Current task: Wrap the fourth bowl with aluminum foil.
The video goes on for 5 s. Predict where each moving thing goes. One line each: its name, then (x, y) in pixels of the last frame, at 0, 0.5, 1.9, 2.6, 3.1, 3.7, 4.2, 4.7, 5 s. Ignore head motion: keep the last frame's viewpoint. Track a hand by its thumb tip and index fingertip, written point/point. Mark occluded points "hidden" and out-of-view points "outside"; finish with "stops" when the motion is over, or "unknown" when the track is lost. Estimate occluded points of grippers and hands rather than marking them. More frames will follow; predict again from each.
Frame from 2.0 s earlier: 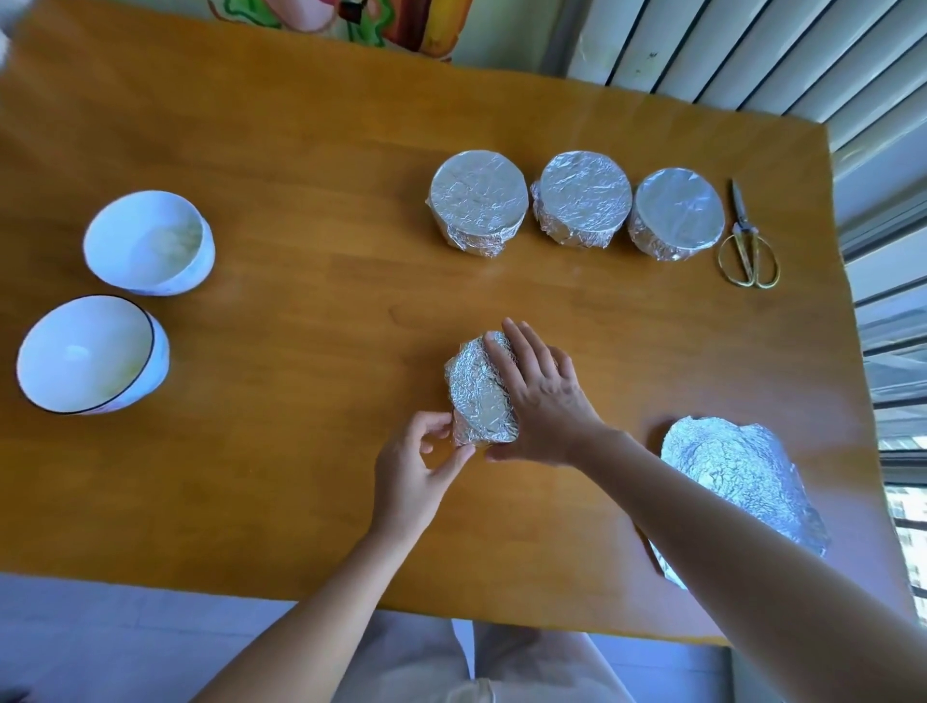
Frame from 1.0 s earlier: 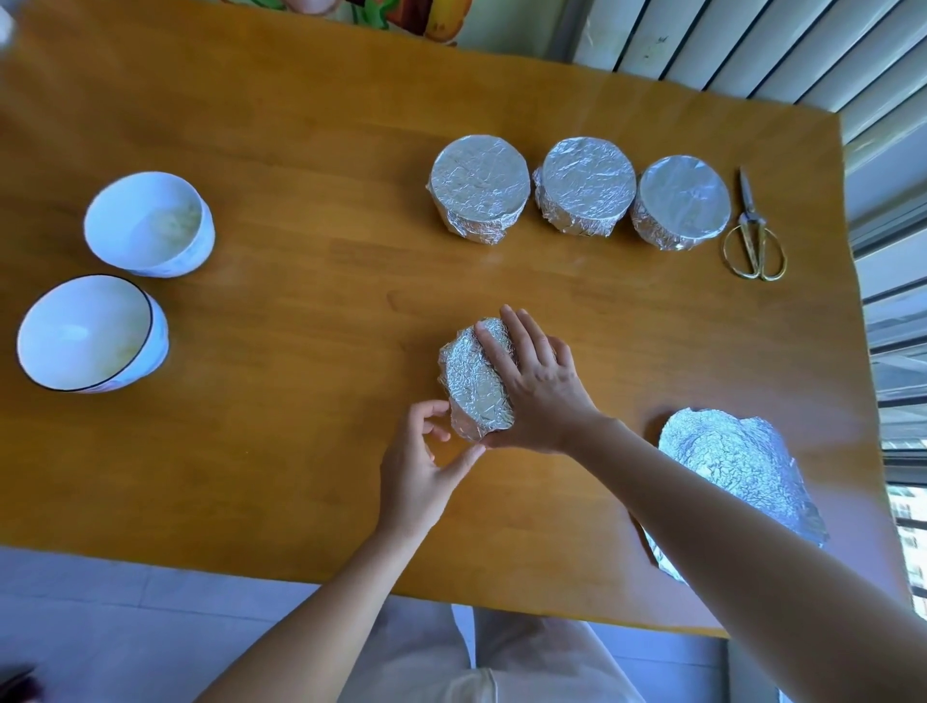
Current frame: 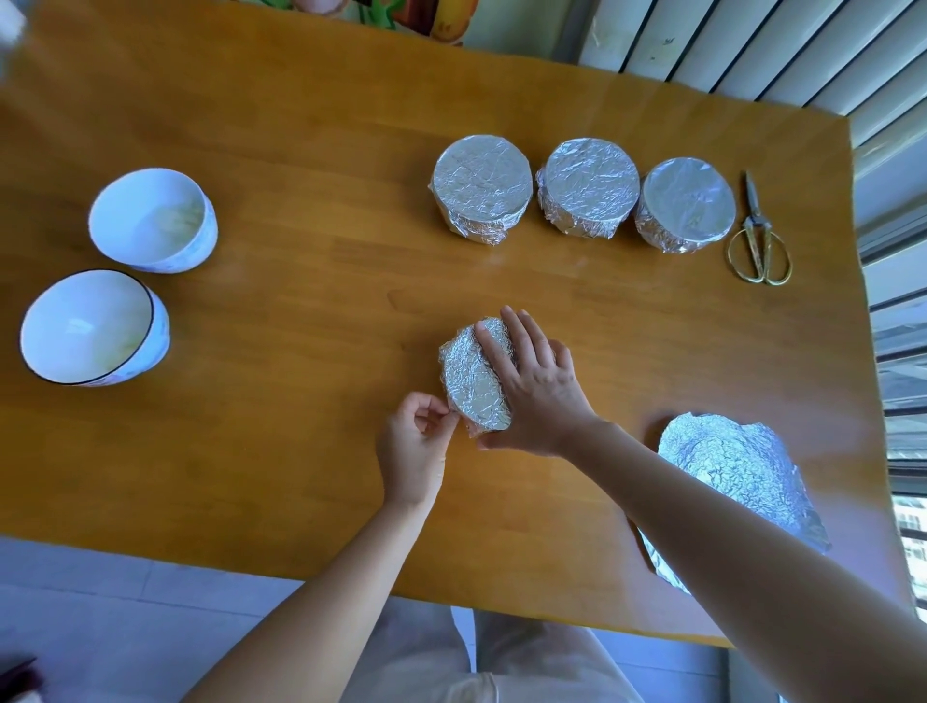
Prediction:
foil-covered bowl: (491, 375) (490, 375) (491, 375) (493, 376) (492, 376) (505, 379) (489, 359) stops
left hand: (457, 409)/(446, 414) (450, 411)/(450, 412) (442, 351)/(447, 350) (448, 327)/(461, 322) (462, 329)/(448, 289) (510, 441)/(551, 332) (520, 408)/(503, 301) (517, 410)/(502, 303) (529, 401)/(492, 299)
right hand: (475, 449)/(484, 326) (476, 450)/(485, 327) (474, 449)/(482, 324) (472, 451)/(486, 321) (473, 457)/(497, 306) (544, 412)/(576, 372) (540, 383)/(532, 358) (535, 380)/(530, 377) (536, 386)/(531, 366)

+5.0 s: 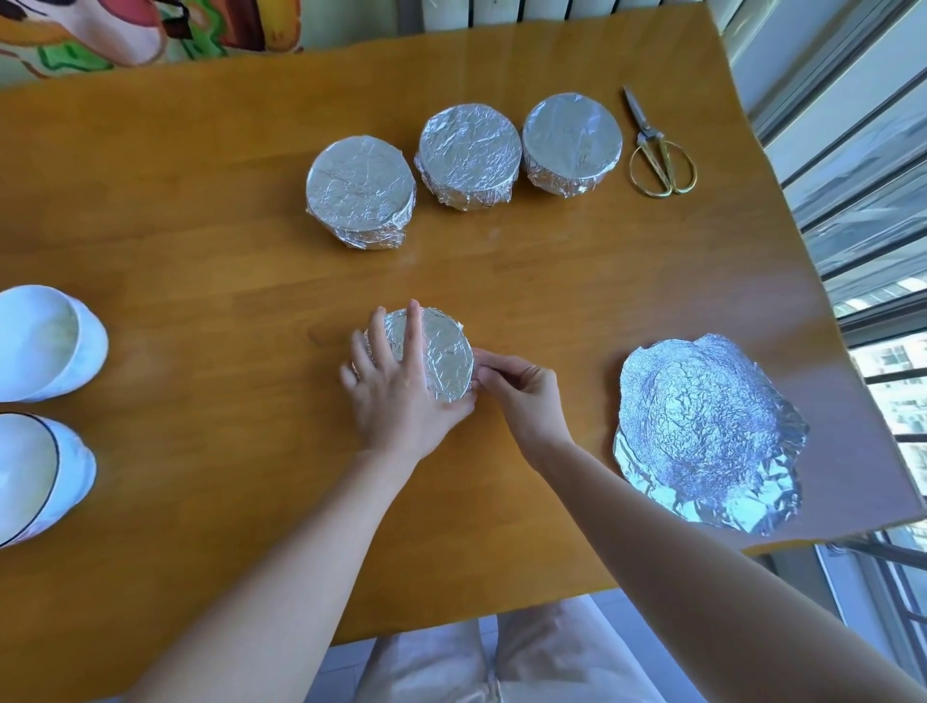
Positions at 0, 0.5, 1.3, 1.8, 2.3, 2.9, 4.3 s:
foil-covered bowl: (426, 358) (424, 361) (419, 353) (418, 352) (417, 350) (397, 354) (394, 347)
left hand: (479, 394)/(407, 305) (473, 403)/(409, 295) (475, 375)/(390, 293) (470, 362)/(387, 293) (470, 360)/(384, 294) (377, 337)/(329, 326) (442, 378)/(361, 295)
right hand: (481, 376)/(469, 358) (470, 396)/(471, 369) (462, 401)/(454, 374) (458, 392)/(463, 389) (465, 384)/(471, 375) (463, 354)/(444, 335) (456, 371)/(442, 354)

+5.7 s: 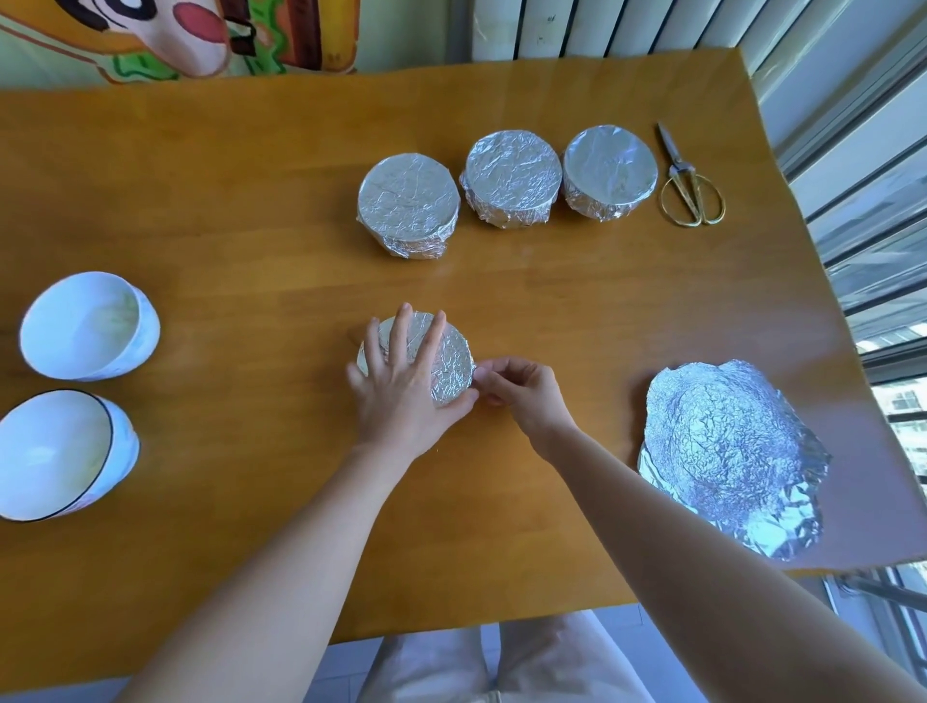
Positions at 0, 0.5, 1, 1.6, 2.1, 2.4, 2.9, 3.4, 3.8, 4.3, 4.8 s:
foil-covered bowl: (419, 362) (418, 361) (417, 360) (417, 361) (417, 370) (409, 378) (417, 380) stops
left hand: (473, 388)/(438, 313) (474, 370)/(436, 312) (472, 370)/(433, 318) (471, 369)/(434, 320) (433, 331)/(397, 296) (391, 351)/(343, 339) (477, 409)/(446, 328) (471, 400)/(439, 329) (469, 399)/(438, 328) stops
right hand: (474, 373)/(474, 375) (472, 369)/(470, 369) (477, 360)/(472, 372) (464, 366)/(473, 378) (480, 377)/(465, 370) (469, 358)/(464, 346) (480, 406)/(475, 390) (473, 390)/(464, 390) (470, 389)/(475, 386) (467, 409)/(466, 393) (474, 399)/(469, 393)

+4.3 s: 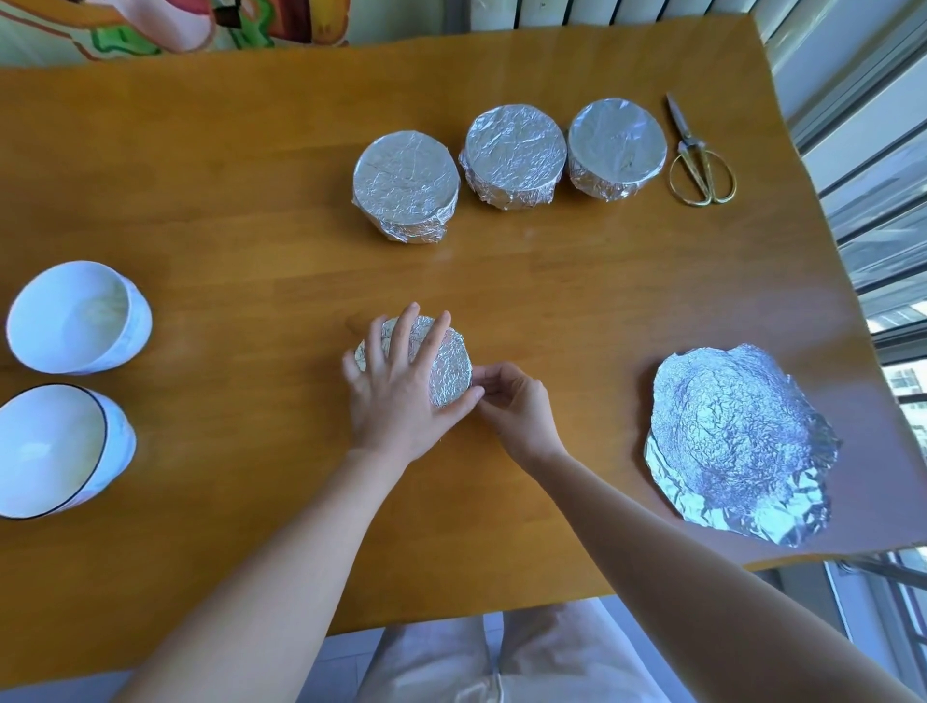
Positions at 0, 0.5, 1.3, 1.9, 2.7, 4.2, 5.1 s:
foil-covered bowl: (417, 367) (417, 366) (415, 364) (410, 367) (414, 394) stops
left hand: (476, 383)/(438, 314) (475, 382)/(437, 315) (473, 375)/(432, 315) (436, 337)/(410, 304) (475, 401)/(421, 330) (475, 389)/(418, 324) (471, 409)/(425, 333)
right hand: (470, 398)/(468, 382) (477, 388)/(471, 382) (475, 381)/(464, 376) (472, 351)/(468, 353) (467, 373)/(445, 356) (474, 386)/(453, 359) (464, 388)/(458, 393)

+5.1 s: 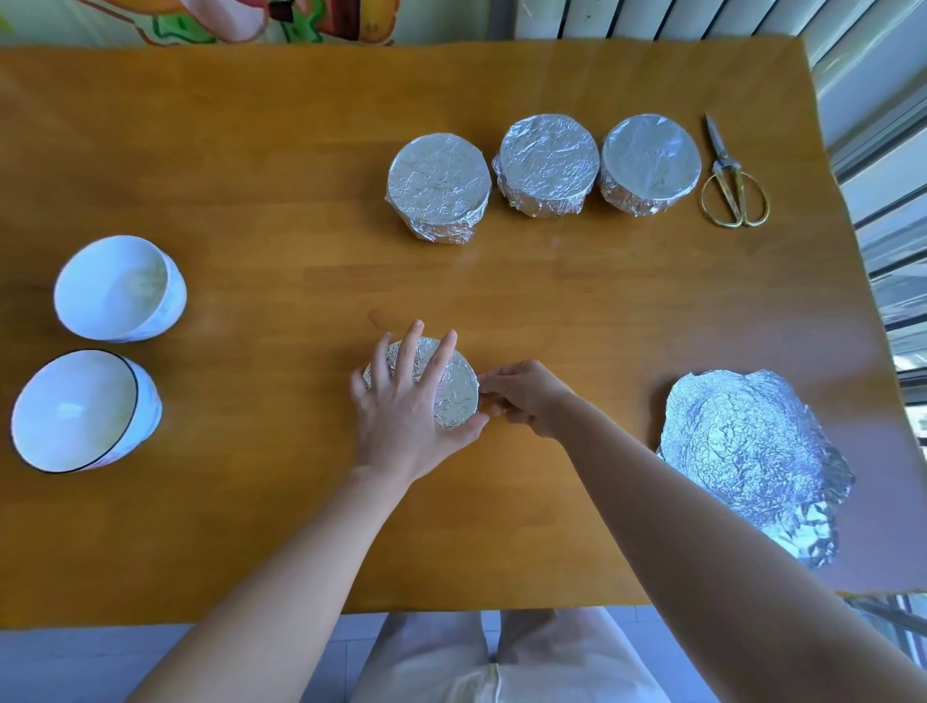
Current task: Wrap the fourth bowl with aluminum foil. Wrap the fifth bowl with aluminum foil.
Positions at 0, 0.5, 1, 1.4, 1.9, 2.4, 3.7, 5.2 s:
foil-covered bowl: (424, 388) (422, 388) (417, 400) (388, 368) (317, 234) (326, 192) stops
left hand: (483, 409)/(444, 331) (482, 407)/(442, 332) (417, 364)/(373, 310) (296, 354)/(348, 376) (249, 239)/(296, 257) (276, 231)/(299, 238) outside (450, 422)/(425, 388)
right hand: (478, 388)/(471, 392) (480, 390)/(472, 397) (491, 359)/(485, 369) (463, 327)/(447, 356) (386, 232)/(369, 246) (381, 242)/(372, 247) (115, 420)/(144, 428) (592, 430)/(579, 418)

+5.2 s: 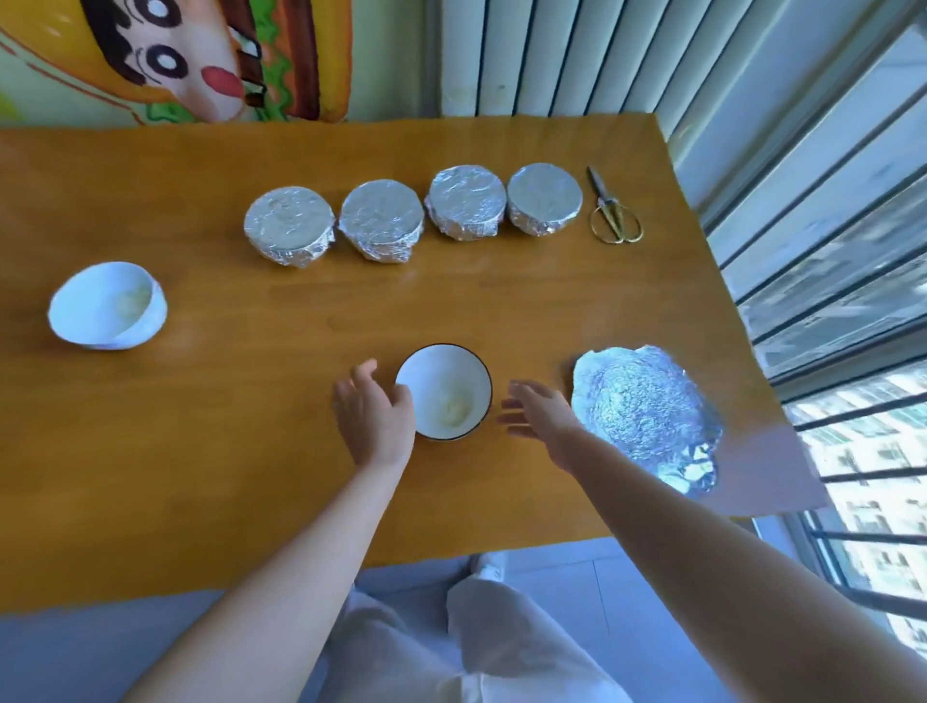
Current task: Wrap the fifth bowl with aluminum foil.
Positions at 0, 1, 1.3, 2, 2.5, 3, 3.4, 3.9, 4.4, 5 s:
crinkled round aluminum foil sheet: (637, 403) (630, 410) (620, 399) (442, 398) (449, 399) (448, 395) (444, 395) (440, 397) (442, 395) (448, 397)
left hand: (393, 386)/(373, 364) (602, 401)/(588, 405) (591, 371)/(594, 376) (387, 388)/(384, 390) (389, 391)/(378, 386) (499, 427)/(454, 343) (490, 421)/(443, 356) (490, 420)/(438, 347) (455, 390)/(407, 346) (391, 386)/(395, 397)
right hand: (511, 392)/(503, 386) (633, 428)/(621, 406) (663, 390)/(699, 367) (489, 372)/(494, 388) (495, 372)/(496, 385) (496, 372)/(502, 387) (463, 373)/(444, 343) (462, 375)/(461, 339) (460, 372)/(466, 329) (482, 351)/(483, 382)

